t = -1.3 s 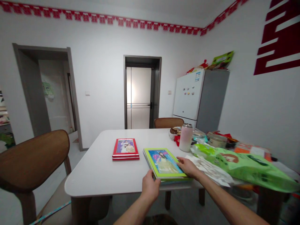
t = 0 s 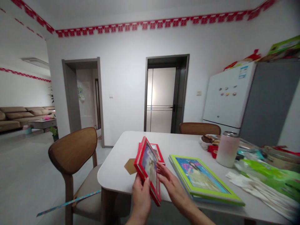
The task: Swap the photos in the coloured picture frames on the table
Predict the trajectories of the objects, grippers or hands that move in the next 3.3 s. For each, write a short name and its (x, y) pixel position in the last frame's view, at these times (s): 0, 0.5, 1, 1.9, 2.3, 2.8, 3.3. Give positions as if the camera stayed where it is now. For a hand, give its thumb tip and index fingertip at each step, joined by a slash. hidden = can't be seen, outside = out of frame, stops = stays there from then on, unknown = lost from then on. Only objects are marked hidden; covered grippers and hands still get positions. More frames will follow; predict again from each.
red picture frame: (148, 170) (158, 187) (156, 187) stops
brown frame backing board: (132, 166) (158, 183) (155, 185) (154, 186) (153, 185) (152, 184) (152, 187)
left hand: (149, 176)/(147, 170) (163, 213)/(170, 201) (163, 213)/(170, 203) (153, 220)/(154, 200) (152, 220)/(151, 201) (151, 219)/(149, 204) (155, 220)/(152, 203)
right hand: (159, 173)/(155, 163) (172, 183)/(166, 176) (170, 188)/(165, 185) (166, 179)/(165, 182) (155, 202)/(150, 204) (146, 181)/(143, 181) (150, 169)/(151, 170)

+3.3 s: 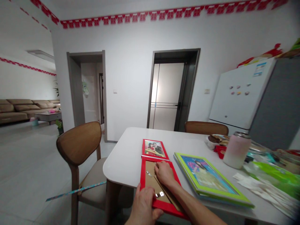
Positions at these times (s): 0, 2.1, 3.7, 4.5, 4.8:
red picture frame: (159, 184) (167, 180) (165, 183) (168, 185) (168, 185)
brown frame backing board: (157, 182) (128, 175) stops
purple wedding photo: hidden (166, 178) (145, 177) (158, 167) (171, 178)
left hand: (160, 214)/(157, 198) (146, 182)/(145, 169) (133, 190)/(135, 175) (153, 167)/(154, 163) (154, 185)/(150, 170)

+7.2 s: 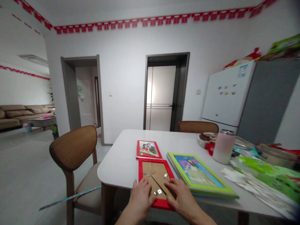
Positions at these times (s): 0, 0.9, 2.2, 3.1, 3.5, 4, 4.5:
red picture frame: (157, 181) (155, 182) (155, 182) (155, 185) (156, 183) (172, 160) (201, 167)
purple wedding photo: hidden hidden hidden hidden hidden (173, 158) (200, 166)
left hand: (155, 196)/(154, 189) (157, 210)/(150, 186) (155, 212)/(151, 188) (153, 218)/(146, 189) (160, 216)/(162, 195) (172, 163)/(161, 153) (194, 182)/(189, 172)
right hand: (169, 195)/(164, 185) (164, 178)/(165, 180) (145, 175)/(144, 180) (150, 164)/(151, 165) (163, 162)/(161, 162) (186, 167)/(179, 158) unknown

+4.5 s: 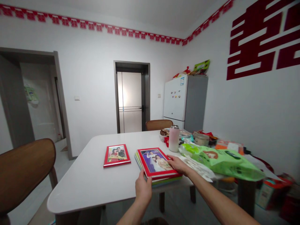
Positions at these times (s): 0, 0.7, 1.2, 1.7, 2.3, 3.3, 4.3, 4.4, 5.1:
red picture frame: (117, 154) (117, 154) (124, 176) (112, 163) (112, 186) (116, 187) stops
brown frame backing board: hidden hidden hidden (120, 164) (109, 185) (111, 187) (107, 190) stops
photo of couple in red dress and dark suit: (117, 154) (117, 154) (124, 173) hidden hidden hidden hidden hidden hidden
left hand: (152, 177)/(149, 169) (118, 183)/(116, 175) (127, 198)/(128, 188) (105, 172)/(92, 164) (99, 214)/(95, 202) (109, 223)/(108, 205) (110, 223)/(109, 199) (110, 223)/(108, 198) (108, 222)/(107, 193)

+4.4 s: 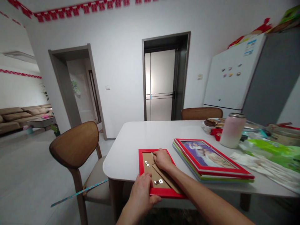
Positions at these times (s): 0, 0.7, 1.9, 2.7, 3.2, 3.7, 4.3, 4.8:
red picture frame: (157, 171) (160, 171) (161, 167) (164, 171) stops
brown frame backing board: (157, 171) (160, 171) (125, 170) (119, 172) stops
photo of couple in red dress and dark suit: hidden hidden (159, 166) (138, 170) (139, 171) (140, 162) (165, 168) (162, 168)
left hand: (161, 202)/(155, 178) (158, 200)/(152, 174) (134, 171)/(129, 159) (126, 177)/(122, 168) (130, 182)/(130, 171) (144, 178)/(145, 161) (149, 177)/(144, 164) unknown
right hand: (152, 155)/(153, 158) (165, 176)/(161, 167) (175, 161)/(174, 151) (178, 169)/(175, 163) (164, 169)/(161, 160) (145, 157)/(142, 156) (174, 161)/(165, 156) (170, 160)/(167, 161)

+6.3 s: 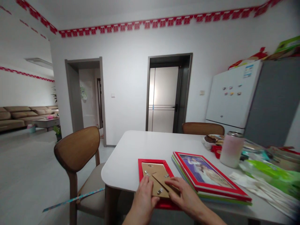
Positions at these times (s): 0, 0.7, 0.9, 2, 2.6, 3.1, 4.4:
red picture frame: (158, 181) (156, 182) (157, 181) (156, 182) (157, 187) (156, 189) (205, 162)
brown frame backing board: (157, 179) (157, 180) (157, 180) (154, 179) (151, 184) (154, 185) hidden
left hand: (154, 200)/(152, 181) (158, 212)/(153, 190) (158, 211)/(151, 187) (154, 210)/(150, 187) (153, 218)/(148, 189) (152, 220)/(149, 191) (197, 171)/(186, 162)
right hand: (170, 191)/(164, 182) (166, 177)/(162, 175) (165, 177)/(164, 180) (152, 181)/(147, 179) (147, 171)/(146, 174) (151, 165)/(153, 165) (220, 163)/(211, 157)

